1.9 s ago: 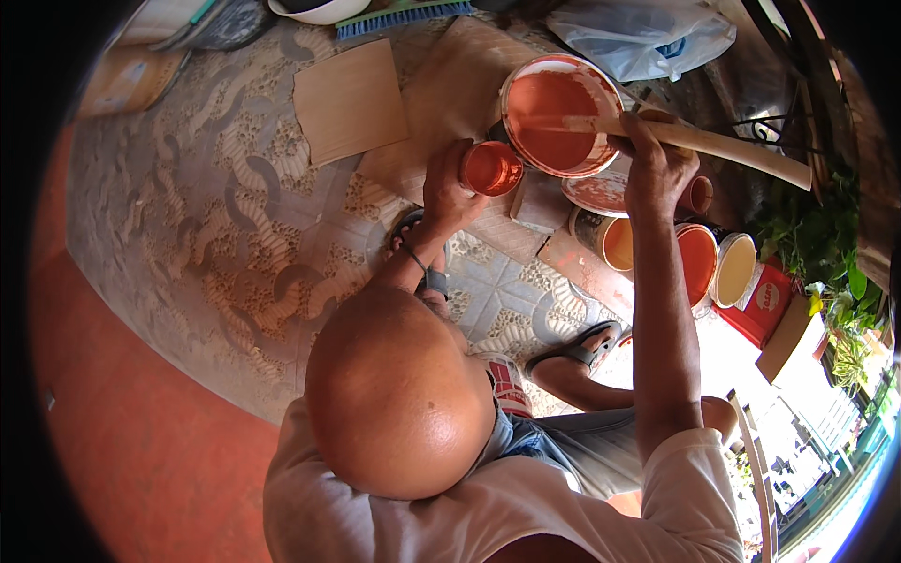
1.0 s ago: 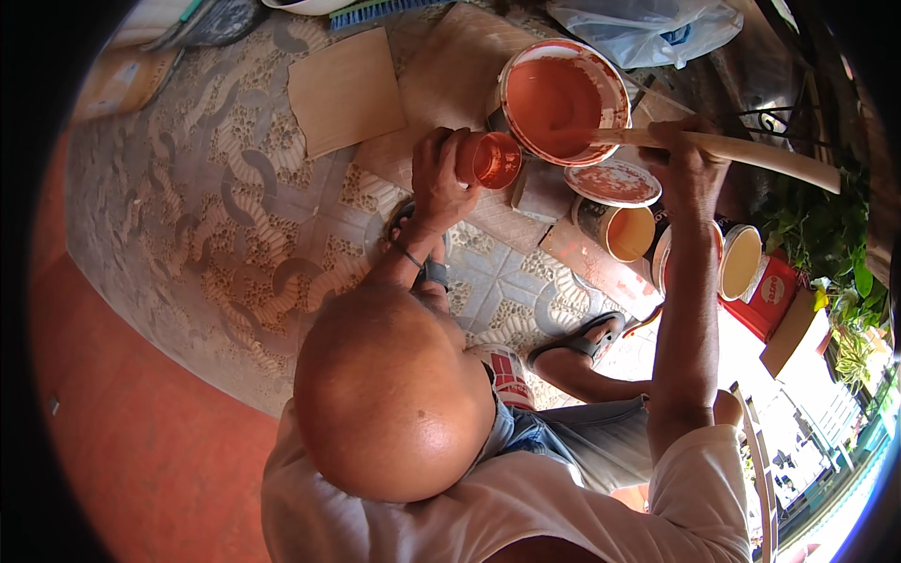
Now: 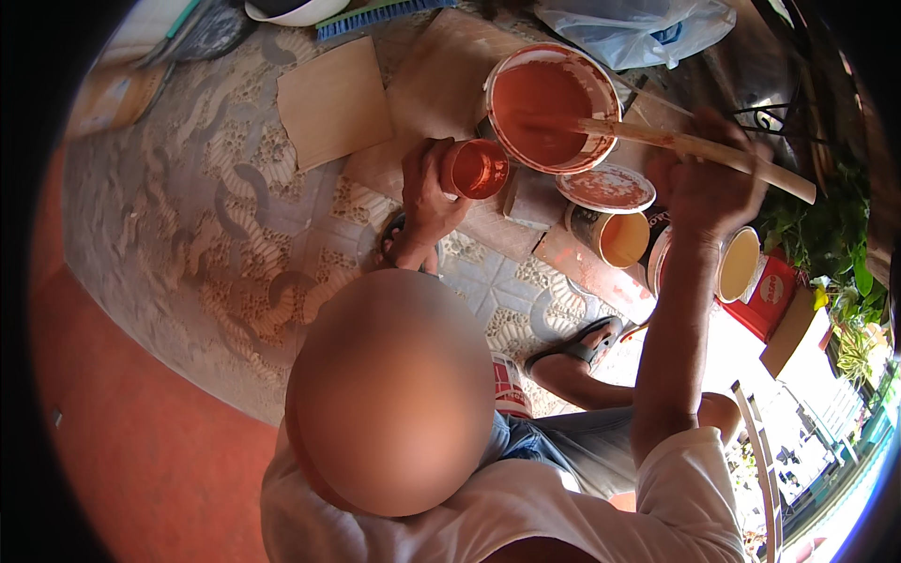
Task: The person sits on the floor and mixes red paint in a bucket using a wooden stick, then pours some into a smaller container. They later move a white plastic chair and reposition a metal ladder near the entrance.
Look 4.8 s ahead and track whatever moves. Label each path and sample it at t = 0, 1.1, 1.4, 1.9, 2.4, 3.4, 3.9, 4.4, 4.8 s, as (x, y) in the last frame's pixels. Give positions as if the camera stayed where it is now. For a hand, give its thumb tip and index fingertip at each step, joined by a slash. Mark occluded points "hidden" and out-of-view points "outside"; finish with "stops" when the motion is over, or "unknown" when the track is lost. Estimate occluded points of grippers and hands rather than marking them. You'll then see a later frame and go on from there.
long wooden stirring stick: (669, 139) (686, 160) (691, 166) (695, 160) (692, 158) (697, 160) (730, 182) (689, 177) (676, 174)
small red paint cup: (476, 169) (463, 166) (459, 167) (459, 168) (453, 166) (467, 161) (472, 155) stops
left hand: (469, 182)/(451, 139) (466, 181)/(440, 144) (464, 186)/(437, 146) (465, 187)/(437, 148) (464, 186)/(434, 147) (470, 178)/(446, 138) (473, 171)/(453, 133) (478, 171)/(454, 133) unknown
right hand: (752, 150)/(719, 125) (845, 242)/(813, 217) (866, 248)/(839, 231) (885, 263)/(858, 248) (868, 258)/(836, 228) (855, 260)/(834, 230) (883, 345)/(876, 343) unknown

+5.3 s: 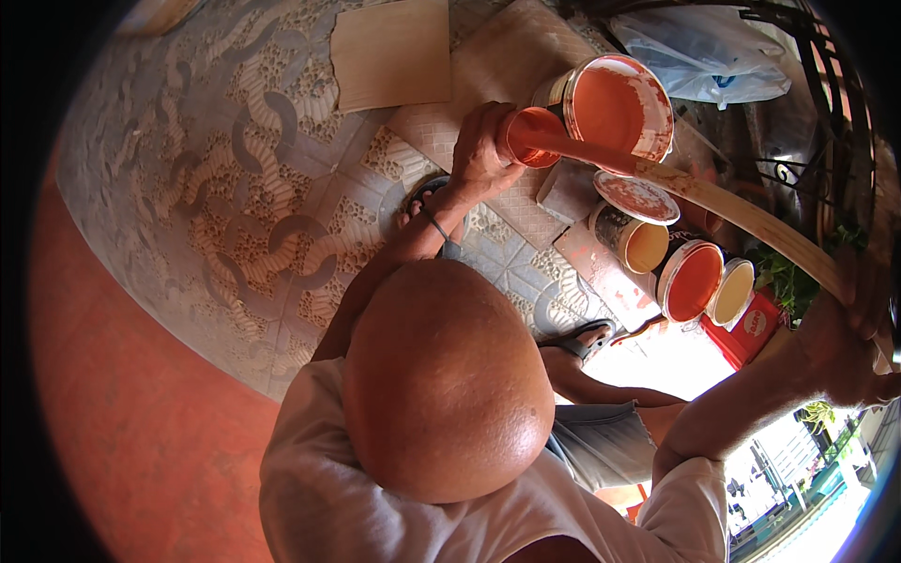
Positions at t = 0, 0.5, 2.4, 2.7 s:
long wooden stirring stick: (718, 200) (711, 204) (710, 233) (711, 235)

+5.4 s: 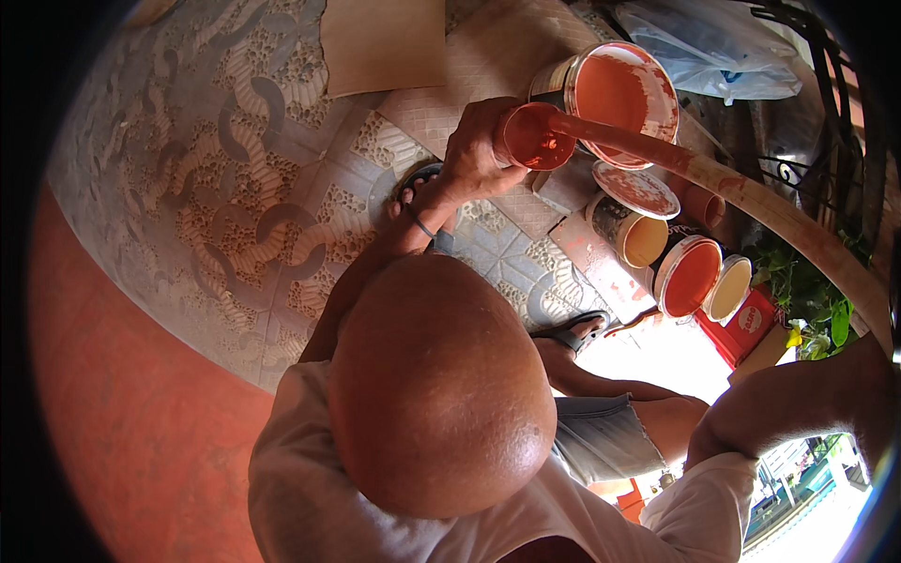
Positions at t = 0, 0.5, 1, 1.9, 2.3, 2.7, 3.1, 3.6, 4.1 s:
long wooden stirring stick: hidden hidden (749, 199) (739, 187) (738, 187) (744, 189) (746, 200) (745, 190) (742, 180)
small red paint cup: (536, 137) (523, 121) (512, 121) (507, 128) (508, 130) (498, 128) stops
left hand: (529, 158)/(526, 107) (532, 154)/(516, 90) (531, 154)/(508, 90) (518, 153)/(499, 98) (519, 156)/(499, 98) (517, 156)/(493, 97) stops

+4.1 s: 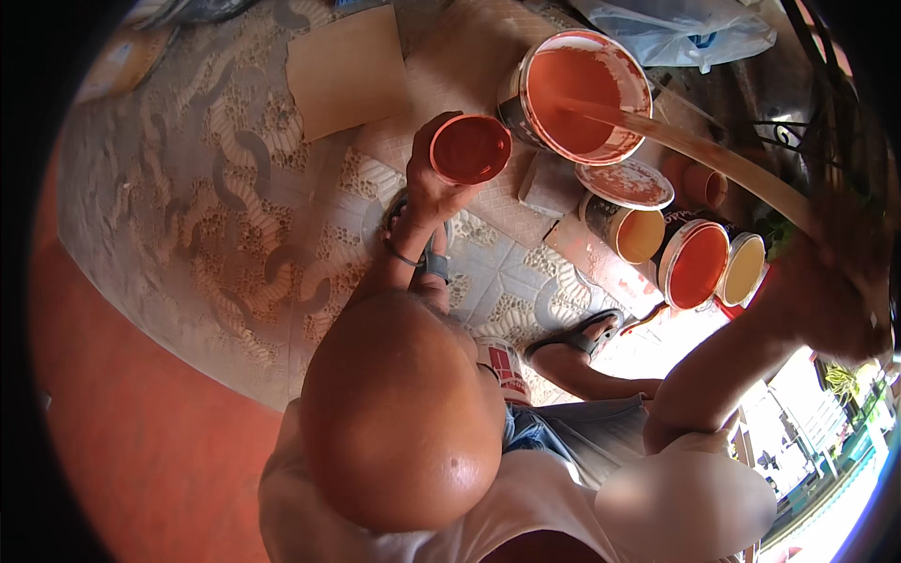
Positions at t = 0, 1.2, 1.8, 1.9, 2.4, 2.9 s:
right hand: (886, 294)/(857, 256) (890, 281)/(863, 261) (865, 272)/(848, 256) (887, 294)/(868, 261) (868, 285)/(853, 269) (890, 301)/(870, 259)

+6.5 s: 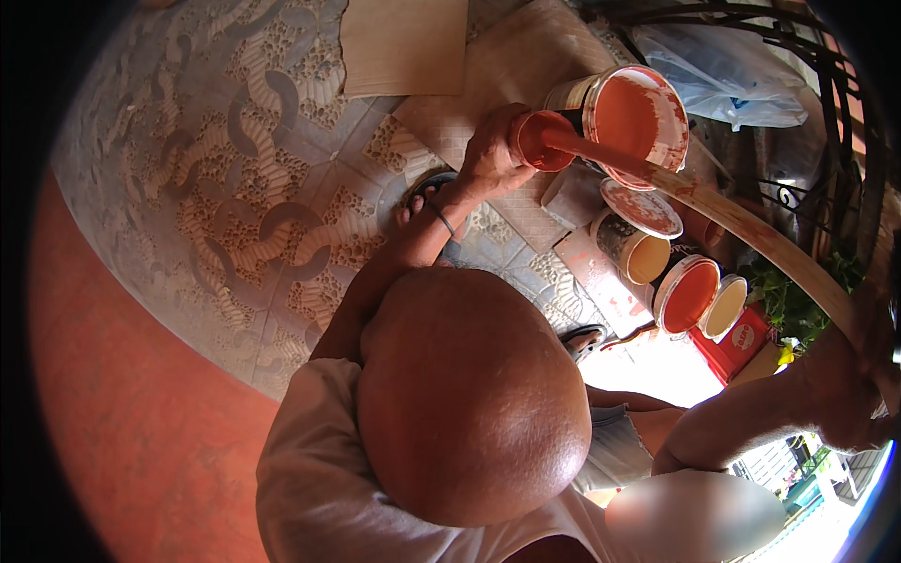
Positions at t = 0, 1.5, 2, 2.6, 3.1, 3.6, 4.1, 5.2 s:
long wooden stirring stick: (718, 208) (682, 203) (679, 186) (684, 199) (686, 212) (692, 213) (680, 227) (679, 228)

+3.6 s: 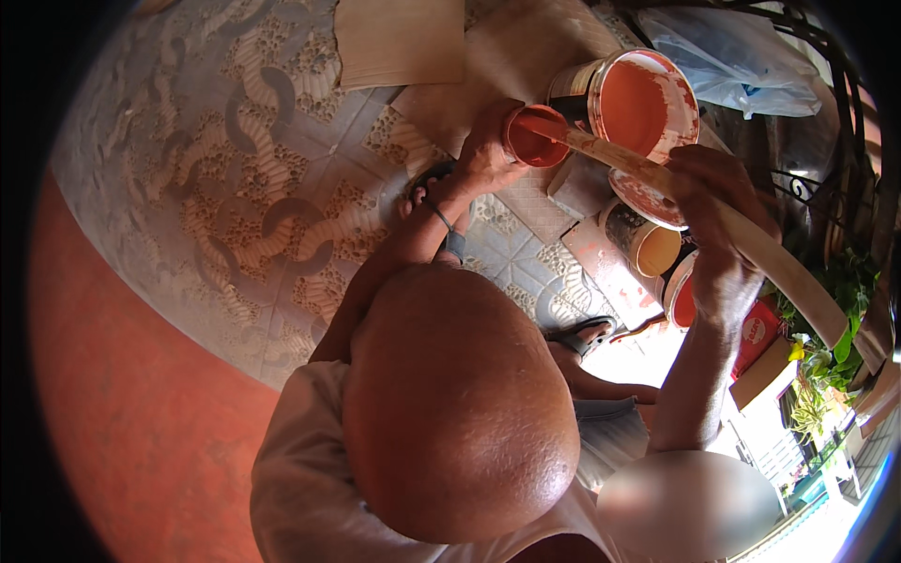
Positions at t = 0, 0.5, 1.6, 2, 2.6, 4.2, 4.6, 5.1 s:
long wooden stirring stick: (704, 207) (692, 221) (690, 223) (689, 233) (687, 228) (721, 248) (717, 231) (743, 227)
small red paint cup: (536, 135) (546, 140) (546, 140) (544, 139) (544, 139) (544, 135) (537, 118) (539, 113)
left hand: (540, 156)/(533, 113) (540, 158)/(538, 114) (540, 154)/(539, 115) (539, 156)/(537, 113) (538, 156)/(537, 114) (542, 154)/(531, 103) (544, 150)/(527, 92) (553, 148)/(531, 85)
right hand: (678, 183)/(679, 169) (672, 208)/(676, 191) (661, 212)/(667, 198) (660, 221)/(674, 205) (669, 215)/(673, 203) (791, 302)/(779, 281) (799, 313)/(791, 301) (787, 295)/(784, 288)

